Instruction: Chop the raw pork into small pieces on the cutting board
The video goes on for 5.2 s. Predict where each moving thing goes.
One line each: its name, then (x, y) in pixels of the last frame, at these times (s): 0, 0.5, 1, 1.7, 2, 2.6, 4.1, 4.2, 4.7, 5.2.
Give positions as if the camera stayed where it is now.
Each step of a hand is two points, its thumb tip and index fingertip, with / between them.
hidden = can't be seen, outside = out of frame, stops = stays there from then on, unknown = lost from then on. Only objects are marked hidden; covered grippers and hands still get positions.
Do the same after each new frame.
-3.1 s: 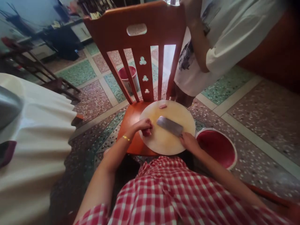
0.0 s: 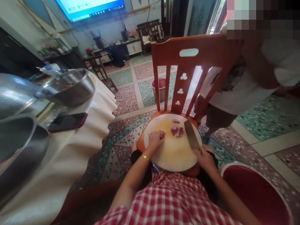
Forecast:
steel cleaver: (192, 136) (180, 146) (180, 143) (161, 136) (173, 145) (170, 141) (156, 136) (165, 141) (175, 151) (156, 137)
raw pork chunk: (162, 134) (165, 139) (168, 144) (169, 142) (170, 143) (171, 143) (164, 140) (168, 142) (168, 146) (164, 143)
left hand: (163, 140)/(161, 133) (166, 144)/(167, 139) (166, 150)/(167, 145) (168, 149)/(169, 144) (169, 149)/(169, 144) (169, 149)/(170, 143) (168, 149)/(169, 146) (168, 149)/(169, 146) (166, 151)/(167, 147) (166, 149)/(167, 146)
right hand: (197, 151)/(195, 152) (189, 160)/(185, 159) (190, 156)/(187, 154) (172, 146)/(170, 141) (185, 157)/(183, 153) (180, 150)/(179, 148) (169, 145)/(166, 139) (177, 150)/(176, 147) (189, 163)/(190, 164) (169, 146)/(168, 144)

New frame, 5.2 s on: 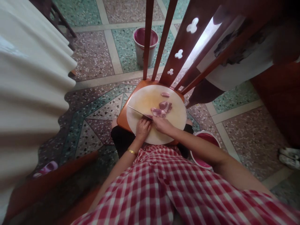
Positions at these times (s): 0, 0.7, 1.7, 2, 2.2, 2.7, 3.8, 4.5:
steel cleaver: (140, 113) (153, 119) (152, 122) (161, 122) (176, 118) (176, 125) (156, 127) (159, 124)
raw pork chunk: (148, 118) (150, 120) (151, 117) (155, 114) (160, 112) hidden (151, 121) (153, 123)
left hand: (150, 124)/(152, 122) (151, 125)/(152, 123) (148, 125)/(149, 123) (149, 123)/(151, 121) (161, 107)/(160, 104) unknown
right hand: (155, 123)/(153, 121) (163, 126)/(162, 126) (162, 130)/(161, 128) (173, 133)/(173, 134) (184, 133)/(183, 133) (184, 140)/(182, 141) (167, 135)/(167, 135) (167, 131)/(168, 133)

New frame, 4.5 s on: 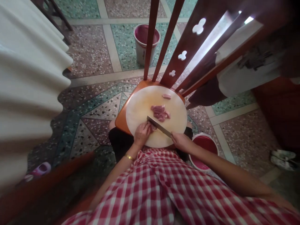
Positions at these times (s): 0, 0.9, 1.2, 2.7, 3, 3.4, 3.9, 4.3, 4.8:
steel cleaver: (159, 127) (157, 130) (141, 122) (152, 127) (141, 121) (158, 123) (154, 124) (156, 123) (156, 122)
raw pork chunk: (153, 126) (151, 125) (148, 123) (154, 119) (154, 117) (157, 115) stops
right hand: (168, 134)/(169, 136) (167, 141)/(167, 139) (156, 132)/(153, 126) (163, 135)/(164, 135) (156, 131)/(154, 130) (168, 133)/(167, 134) stops

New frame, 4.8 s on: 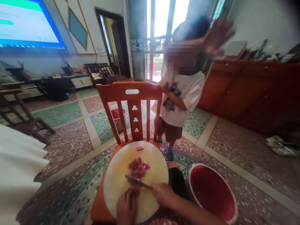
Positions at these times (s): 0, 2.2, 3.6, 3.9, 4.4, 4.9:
steel cleaver: (138, 182) (139, 183) (139, 188) (120, 186) (150, 163) (151, 182)
raw pork chunk: (136, 171) hidden (137, 177) (137, 173) (139, 170) (140, 169)
right hand: (154, 190)/(154, 192) (154, 191)/(154, 192) (153, 193)/(155, 194) (139, 188)/(137, 188) (161, 177)/(160, 179) (164, 191)/(165, 195)

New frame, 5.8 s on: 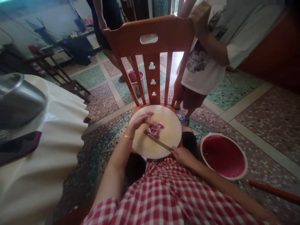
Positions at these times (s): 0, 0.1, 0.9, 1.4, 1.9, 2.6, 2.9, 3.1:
steel cleaver: (159, 141) (156, 145) (161, 139) (162, 140) (154, 145) (150, 145) (161, 135) (158, 131)
raw pork chunk: (154, 129) (153, 130) (144, 137) (150, 140) (151, 135) (152, 136) (152, 131) (152, 133)
left hand: (150, 117)/(153, 116) (145, 117)/(148, 118) (137, 142)/(138, 138) (151, 143)/(152, 140) (150, 149)/(151, 146) (151, 149)/(152, 147) (150, 147)/(151, 144) (146, 140)/(146, 136)
right hand: (171, 151)/(172, 154) (167, 151)/(168, 153) (171, 147)/(171, 150) (172, 148)/(173, 151) (168, 153)/(169, 154) (163, 150)/(160, 148) (172, 143)/(174, 144) (170, 140)/(172, 141)

